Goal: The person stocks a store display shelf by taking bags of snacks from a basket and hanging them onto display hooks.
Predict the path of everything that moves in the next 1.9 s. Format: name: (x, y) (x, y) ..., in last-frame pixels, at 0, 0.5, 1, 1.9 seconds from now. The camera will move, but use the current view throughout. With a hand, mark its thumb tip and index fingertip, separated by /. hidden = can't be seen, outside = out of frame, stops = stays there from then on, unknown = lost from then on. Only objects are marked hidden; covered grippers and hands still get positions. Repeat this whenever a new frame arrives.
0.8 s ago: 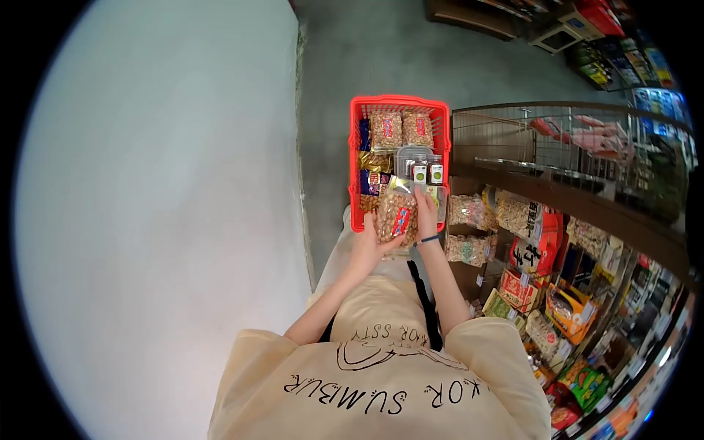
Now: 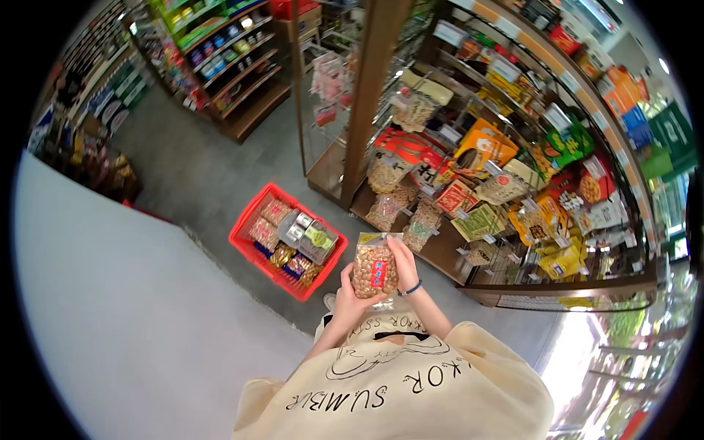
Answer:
clear bag of peanuts with red label: (375, 267) (480, 219) (535, 173) (539, 137)
left hand: (384, 294)/(353, 265) (475, 202)/(469, 185) (538, 152)/(532, 151) (543, 119)/(545, 112)
right hand: (392, 239)/(383, 242) (497, 202)/(489, 204) (545, 159)/(540, 157) (552, 125)/(551, 127)

